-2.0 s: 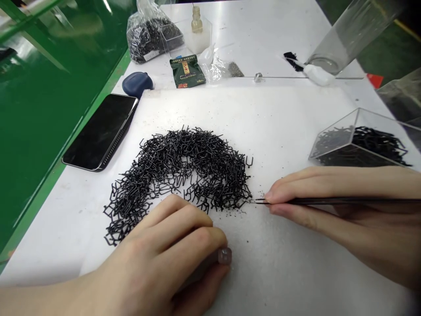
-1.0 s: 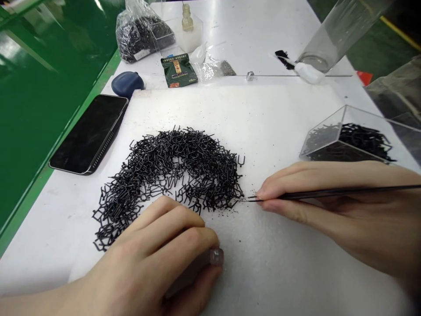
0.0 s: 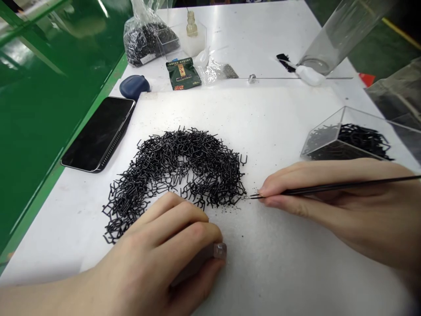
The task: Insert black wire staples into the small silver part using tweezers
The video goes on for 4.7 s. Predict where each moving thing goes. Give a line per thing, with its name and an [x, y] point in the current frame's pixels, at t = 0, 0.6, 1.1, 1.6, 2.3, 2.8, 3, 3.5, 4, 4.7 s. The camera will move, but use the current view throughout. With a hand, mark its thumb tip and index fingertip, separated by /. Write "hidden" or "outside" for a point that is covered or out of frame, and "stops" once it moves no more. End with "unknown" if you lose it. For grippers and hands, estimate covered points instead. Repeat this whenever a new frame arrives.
black tweezers: [334, 187] [336, 188] [314, 221] [301, 246] [296, 243] [294, 239] [296, 237] [296, 240] [294, 241] [293, 243]
left hand: [212, 241]/[227, 248] [208, 242]/[227, 251] [221, 242]/[221, 246] [225, 244]/[221, 247] [225, 245]/[221, 249] [226, 244]/[221, 249] [225, 249]/[221, 254] [224, 245]/[221, 251] [225, 245]/[223, 255] [226, 247]/[221, 256]
right hand: [259, 197]/[263, 202] [260, 197]/[263, 203] [239, 243]/[239, 254] [237, 257]/[234, 262] [245, 265]/[234, 266] [245, 261]/[234, 260] [244, 254]/[234, 257] [246, 261]/[235, 264] unknown

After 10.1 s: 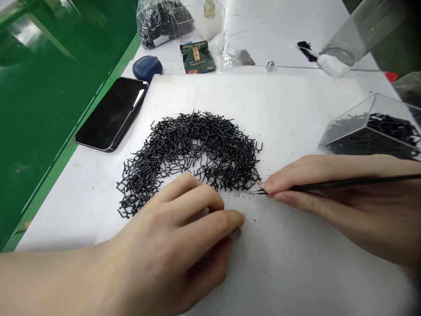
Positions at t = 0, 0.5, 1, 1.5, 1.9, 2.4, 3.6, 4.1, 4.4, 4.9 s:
black tweezers: [339, 183] [342, 181] [335, 179] [337, 182] [339, 181] [335, 182] [335, 187] [336, 185] [341, 182] [349, 178]
left hand: [224, 228]/[246, 230] [230, 226]/[236, 234] [230, 224]/[231, 235] [230, 224]/[232, 234] [230, 224]/[232, 235] [231, 224]/[229, 238] [230, 226]/[227, 242] [233, 225]/[228, 239] [230, 228]/[227, 239] [228, 226]/[232, 235]
right hand: [272, 192]/[269, 201] [269, 192]/[270, 198] [273, 191]/[269, 198] [270, 194]/[271, 200] [268, 193]/[267, 198] [268, 193]/[267, 196] [270, 198]/[266, 204] [269, 198]/[267, 204] [271, 196]/[275, 206] [273, 196]/[279, 203]

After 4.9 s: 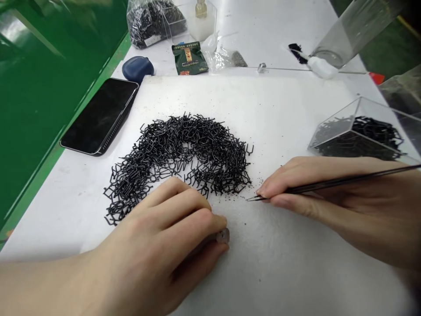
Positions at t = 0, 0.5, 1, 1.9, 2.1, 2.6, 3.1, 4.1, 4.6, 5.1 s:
black tweezers: [334, 183] [330, 183] [331, 183] [330, 182] [328, 182] [329, 182] [315, 223] [303, 227] [304, 230] [341, 172]
left hand: [219, 231]/[222, 240] [220, 232]/[220, 244] [220, 231]/[219, 247] [219, 232]/[220, 243] [220, 231]/[218, 246] [221, 231]/[218, 246] [226, 236]/[214, 247] [227, 237]/[220, 242] [225, 235]/[222, 242] [225, 232]/[223, 241]
right hand: [263, 200]/[267, 208] [262, 199]/[264, 203] [263, 200]/[264, 205] [263, 201]/[264, 202] [262, 200]/[263, 203] [264, 199]/[265, 203] [241, 244]/[241, 251] [250, 248]/[240, 250] [247, 249]/[234, 246] [276, 196]/[277, 194]

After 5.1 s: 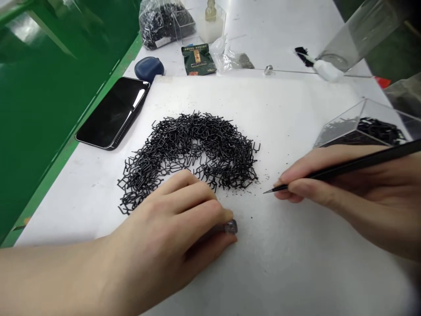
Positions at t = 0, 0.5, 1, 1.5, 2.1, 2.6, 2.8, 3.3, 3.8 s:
black tweezers: [347, 167] [344, 171] [338, 174] [313, 216] [314, 217] [316, 219] [321, 218] [316, 225] [311, 229]
right hand: [282, 190]/[283, 188] [270, 193]/[271, 199] [270, 191]/[272, 195] [256, 239]/[250, 235] [258, 235]/[251, 231] [256, 230]/[249, 234] [253, 230]/[249, 237] [252, 241]/[247, 244] [258, 252]/[245, 243]

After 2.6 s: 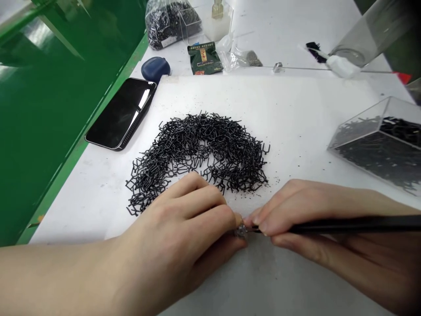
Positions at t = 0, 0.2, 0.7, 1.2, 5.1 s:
black tweezers: [334, 226] [338, 225] [335, 233] [333, 237] hidden
right hand: [266, 235]/[261, 240] [265, 235]/[261, 243] [263, 247]/[259, 251] [270, 258]/[256, 249] unknown

